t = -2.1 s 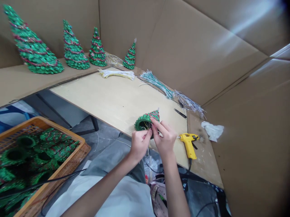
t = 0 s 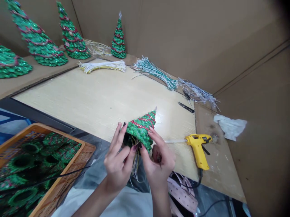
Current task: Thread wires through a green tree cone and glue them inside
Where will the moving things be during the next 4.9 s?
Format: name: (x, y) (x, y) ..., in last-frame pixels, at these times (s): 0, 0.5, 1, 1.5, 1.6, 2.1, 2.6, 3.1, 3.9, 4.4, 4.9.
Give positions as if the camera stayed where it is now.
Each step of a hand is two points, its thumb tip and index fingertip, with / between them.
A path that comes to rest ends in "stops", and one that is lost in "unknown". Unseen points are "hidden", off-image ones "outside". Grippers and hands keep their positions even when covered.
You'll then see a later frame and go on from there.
wooden-handled awl: hidden (158, 161) (158, 162) (156, 161) (157, 160) (156, 161) (157, 155) (165, 145) (180, 125) (172, 125) (168, 126)
left hand: (132, 145)/(134, 155) (131, 144)/(134, 154) (130, 142)/(135, 151) (130, 141)/(135, 148) (130, 141)/(135, 148) (129, 141)/(134, 148) (128, 145)/(132, 152) (126, 148)/(134, 150) (129, 141)/(132, 151) (131, 141)/(134, 150) (133, 141)/(136, 150)
right hand: (144, 146)/(149, 134) (145, 145)/(149, 133) (144, 145)/(150, 133) (143, 145)/(151, 133) (144, 145)/(150, 133) (144, 145)/(148, 133) (146, 146)/(152, 133) (147, 144)/(149, 133) (198, 117)/(190, 114) (187, 116)/(175, 120) (180, 113)/(170, 128)

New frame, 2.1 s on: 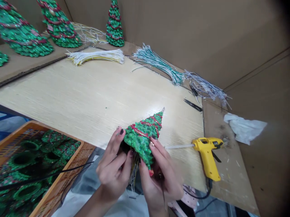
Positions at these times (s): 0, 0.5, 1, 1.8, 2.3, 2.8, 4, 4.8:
green tree cone with red garland and wires: (145, 136) (145, 137) (144, 136) (145, 138) (146, 136) (146, 136) (145, 143) (150, 140)
wooden-handled awl: (162, 184) (163, 174) (176, 163) (200, 144) (188, 144) (181, 144) (178, 152) (189, 149)
left hand: (127, 150)/(134, 159) (127, 154)/(132, 162) (125, 156)/(133, 160) (128, 149)/(131, 162) (130, 150)/(134, 161) (132, 150)/(135, 160) (140, 158)/(147, 134) (142, 156)/(147, 136)
right hand: (145, 158)/(151, 145) (147, 159)/(156, 144) (150, 157)/(152, 144) (229, 132)/(221, 131) (211, 131)/(194, 139) (200, 125)/(184, 147) (201, 135)/(181, 156) (210, 133)/(191, 151)

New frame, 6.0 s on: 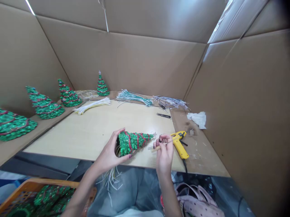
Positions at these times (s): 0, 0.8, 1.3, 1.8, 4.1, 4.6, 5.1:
green tree cone with red garland and wires: (132, 142) (127, 134) (125, 133) (124, 129) hidden hidden (125, 130)
wooden-handled awl: (161, 146) (157, 134) (156, 129) stops
white and yellow wire pair: hidden hidden hidden hidden hidden (94, 103) (96, 96)
left hand: (131, 153)/(125, 130) (118, 128)/(118, 125) (118, 124)/(118, 125) (102, 109)/(100, 107) (100, 104)/(99, 101) (97, 101)/(97, 100) (96, 90)/(96, 87)
right hand: (160, 140)/(163, 138) (160, 139)/(152, 135) (136, 138)/(136, 126) (120, 137)/(117, 120) unknown

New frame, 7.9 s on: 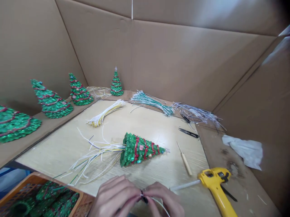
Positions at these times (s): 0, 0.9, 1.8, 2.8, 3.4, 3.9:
green tree cone with red garland and wires: (140, 150) (134, 150) (137, 155) (137, 155) (134, 155) (133, 156)
white and yellow wire pair: (156, 202) (144, 184) (154, 199) (175, 153) (143, 145) (116, 155)
left hand: (136, 191)/(140, 198) (126, 152)/(129, 149) (133, 155)/(134, 148) (132, 156)/(133, 154) (128, 155)/(130, 158) (102, 166)/(104, 166)
right hand: (148, 192)/(144, 196) (138, 149)/(135, 156) (140, 160)/(139, 162) (154, 143)/(150, 152) (145, 146)/(144, 158) (145, 146)/(146, 158)

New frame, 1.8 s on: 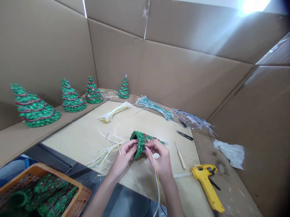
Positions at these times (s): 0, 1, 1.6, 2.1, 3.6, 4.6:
green tree cone with red garland and wires: (144, 143) (144, 144) (142, 144) (141, 144) (146, 145) (151, 151)
white and yellow wire pair: (157, 175) (174, 144) (148, 137) (128, 143) hidden hidden
left hand: (140, 144)/(140, 141) (139, 145)/(139, 145) (136, 145)/(136, 148) (116, 150)/(116, 152) (136, 150)/(139, 154) (151, 161)/(156, 163)
right hand: (146, 147)/(145, 149) (159, 134)/(154, 142) (152, 136)/(150, 146) (151, 136)/(151, 147) (206, 178)/(213, 180) unknown

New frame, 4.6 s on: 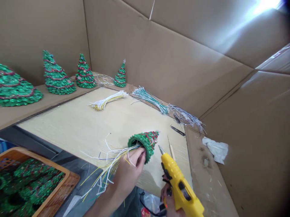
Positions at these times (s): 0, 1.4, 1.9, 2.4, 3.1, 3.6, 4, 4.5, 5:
yellow hot glue gun: hidden (171, 176) (171, 177) (180, 173) (177, 178) (199, 175) (211, 173) (201, 171) (201, 171)
left hand: (143, 153)/(148, 155) (143, 152)/(147, 154) (142, 152)/(147, 155) (143, 152)/(147, 154) (143, 152)/(147, 153) (143, 152)/(147, 154) (139, 154)/(143, 154) (140, 151)/(142, 154) (136, 151)/(141, 157)

